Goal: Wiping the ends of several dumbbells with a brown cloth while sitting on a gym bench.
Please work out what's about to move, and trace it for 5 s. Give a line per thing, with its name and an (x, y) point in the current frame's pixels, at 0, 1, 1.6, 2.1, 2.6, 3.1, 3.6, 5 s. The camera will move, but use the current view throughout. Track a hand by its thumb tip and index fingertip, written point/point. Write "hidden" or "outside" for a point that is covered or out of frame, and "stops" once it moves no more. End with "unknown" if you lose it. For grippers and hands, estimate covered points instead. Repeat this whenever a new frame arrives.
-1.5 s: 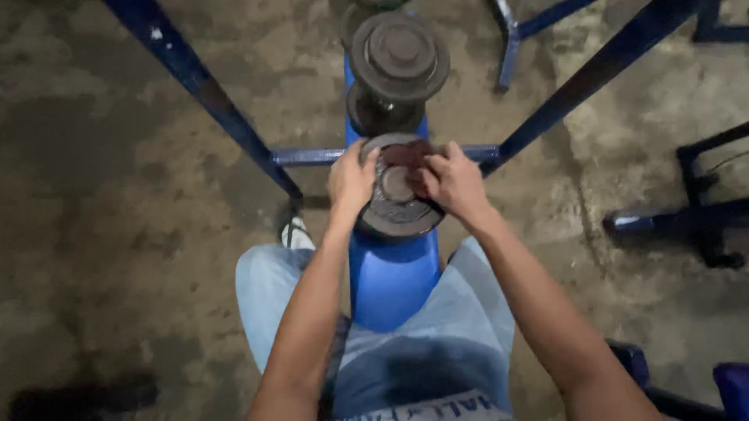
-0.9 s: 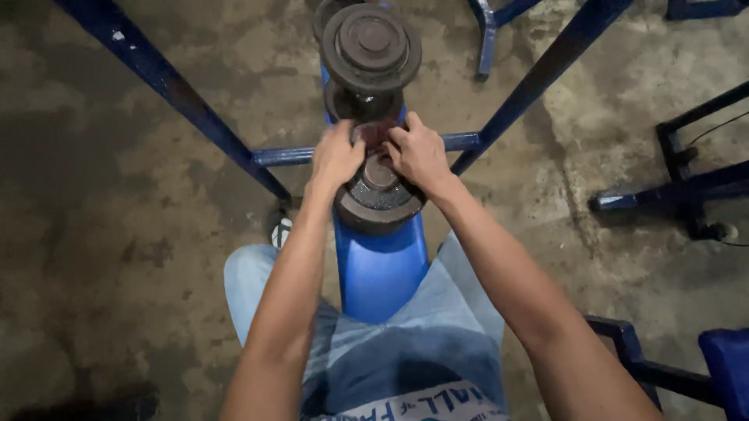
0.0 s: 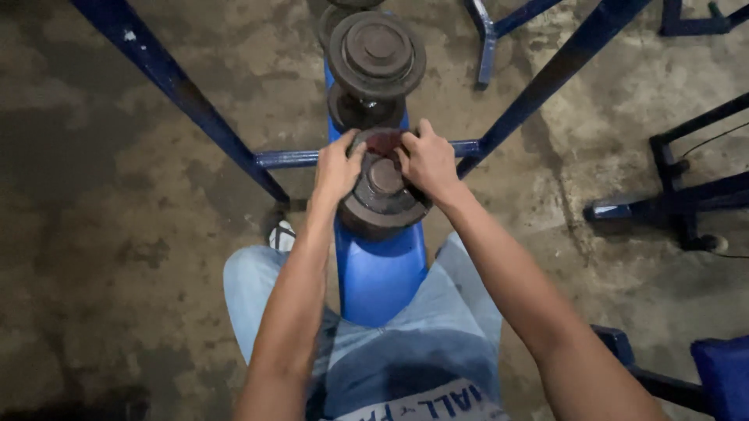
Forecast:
brown cloth: (385, 144) (399, 150) (410, 174) (414, 174) (389, 146) (413, 184) (385, 148) (415, 191)
left hand: (362, 141)/(355, 127) (377, 141)/(367, 125) (373, 139)/(358, 136) (386, 144)/(367, 123) (369, 142)/(349, 138) (373, 141)/(360, 135) (368, 143)/(351, 127) (369, 145)/(358, 129)
right hand: (398, 150)/(407, 144) (406, 158)/(413, 153) (420, 180)/(428, 175) (418, 188)/(423, 179) (401, 151)/(409, 146) (418, 196)/(424, 190) (399, 152)/(407, 148) (416, 188)/(424, 183)

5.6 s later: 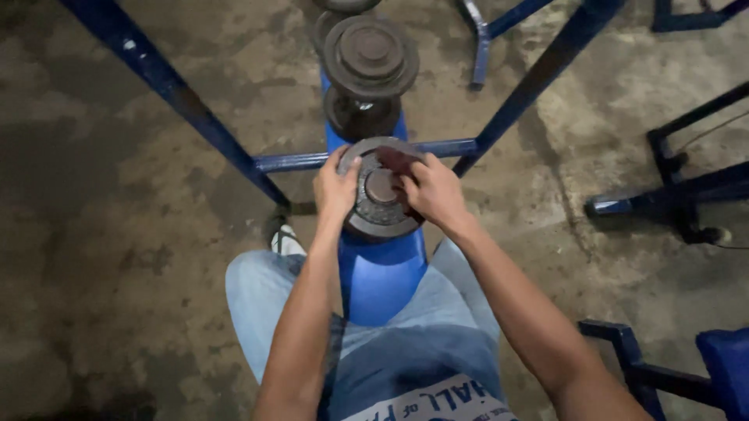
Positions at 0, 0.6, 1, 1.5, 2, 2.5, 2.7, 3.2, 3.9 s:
brown cloth: (398, 164) (384, 158) (405, 192) (402, 189) (396, 198) (394, 207) (397, 184) (393, 206) (400, 182)
left hand: (357, 158)/(344, 145) (365, 156)/(344, 149) (365, 156)/(348, 152) (357, 161)/(340, 161) (359, 160)/(342, 156) (360, 166)/(346, 163) (358, 162)/(342, 160) (356, 166)/(341, 155) (355, 167)/(346, 165)
right hand: (401, 179)/(409, 172) (399, 167)/(409, 164) (406, 194)/(415, 192) (403, 183)/(413, 179) (400, 205)/(413, 203) (397, 208)/(408, 207) (398, 173)/(410, 174) (396, 215)/(408, 216) (403, 188)/(412, 190)

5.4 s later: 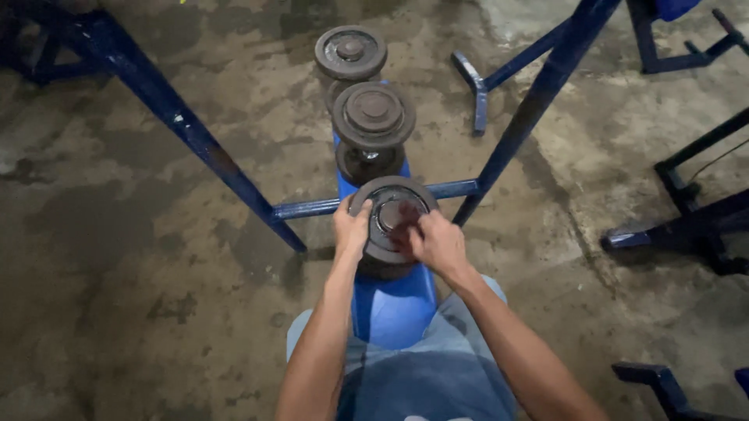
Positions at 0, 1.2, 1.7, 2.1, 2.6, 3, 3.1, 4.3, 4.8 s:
brown cloth: (405, 226) (388, 202) (391, 206) (387, 197) (361, 193) (350, 196) (371, 176) (413, 199) (391, 171)
left hand: (370, 202)/(361, 194) (369, 202)/(358, 194) (371, 203)/(362, 194) (360, 198)/(356, 196) (371, 213)/(355, 198) (372, 211)/(354, 199) (368, 210)/(352, 199) (396, 187)/(386, 169) (388, 189)/(383, 172)
right hand: (410, 230)/(421, 229) (391, 201)/(400, 198) (395, 206)/(405, 204) (394, 191)/(405, 189) (366, 190)/(376, 185) (354, 196)/(361, 188) (378, 181)/(383, 175) (414, 203)/(425, 197) (393, 169)/(405, 165)

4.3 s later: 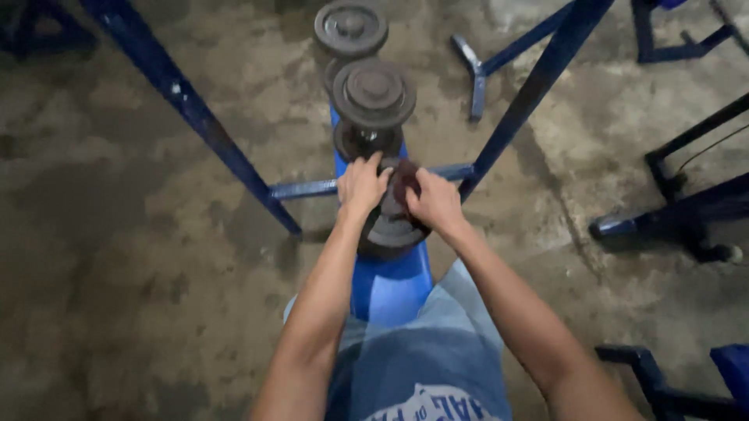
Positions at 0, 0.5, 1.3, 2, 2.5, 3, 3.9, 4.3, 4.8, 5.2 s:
brown cloth: (406, 181) (384, 154) (393, 229) (416, 211) (376, 216) (409, 210) (416, 179) (374, 153) (332, 181) (375, 212)
left hand: (389, 169)/(378, 152) (381, 171)/(375, 154) (377, 167)/(360, 158) (358, 183)/(362, 184) (340, 198)/(348, 200) (350, 186)/(351, 193) (366, 191)/(350, 175) (367, 189)/(354, 175) (330, 186)/(346, 179) (325, 181)/(356, 175)
right hand: (406, 185)/(417, 180) (386, 151)/(398, 148) (393, 237)/(404, 238) (420, 205)/(430, 204) (367, 231)/(377, 228) (406, 216)/(412, 214) (426, 183)/(435, 183) (380, 149)/(390, 146) (334, 188)/(342, 183) (384, 222)/(391, 217)

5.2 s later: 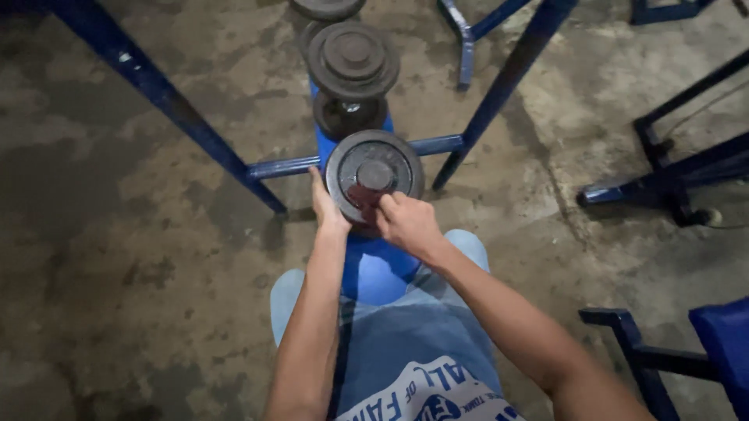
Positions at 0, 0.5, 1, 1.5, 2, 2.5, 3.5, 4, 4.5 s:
brown cloth: (366, 200) (399, 152) (394, 148) (375, 190) (402, 160) (356, 139) (336, 160) (400, 165) hidden
dark gray plate dumbbell: (374, 181) (378, 184) (375, 187) (367, 184) (373, 187) (376, 192) (382, 196) (378, 192) (381, 189)
left hand: (312, 167)/(345, 160) (352, 174)/(343, 155) (346, 161)/(344, 156) (329, 183)/(324, 180) (343, 177)/(331, 162) (330, 177)/(327, 168) (332, 174)/(340, 172) (339, 185)/(340, 183) (318, 178)/(343, 187)
right hand: (376, 210)/(383, 205) (409, 154)/(419, 152) (404, 156)/(412, 150) (370, 211)/(380, 211) (410, 163)/(420, 161) (356, 147)/(365, 146) (343, 160)/(352, 157) (404, 187)/(415, 188) (347, 205)/(355, 203)

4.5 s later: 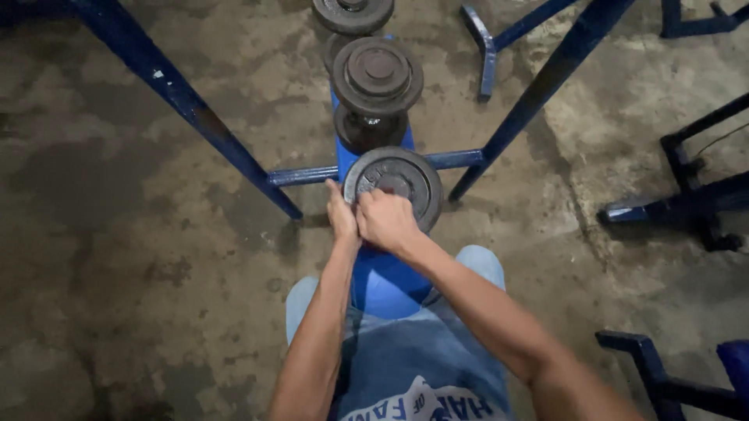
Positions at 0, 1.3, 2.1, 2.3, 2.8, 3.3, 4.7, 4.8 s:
brown cloth: hidden (378, 189) (403, 202) (406, 186) (412, 187) stops
left hand: (330, 180)/(354, 190) (351, 176)/(356, 173) (350, 180)/(355, 177) (349, 177)/(354, 175) (352, 213)/(344, 199) (380, 223)/(337, 195) (372, 227)/(377, 191) (370, 229)/(357, 180)
right hand: (359, 208)/(366, 206) (382, 181)/(393, 180) (409, 207)/(417, 207) (414, 184)/(424, 187) (419, 181)/(428, 184) (426, 183)/(435, 188) (411, 188)/(428, 180) (411, 187)/(427, 179)

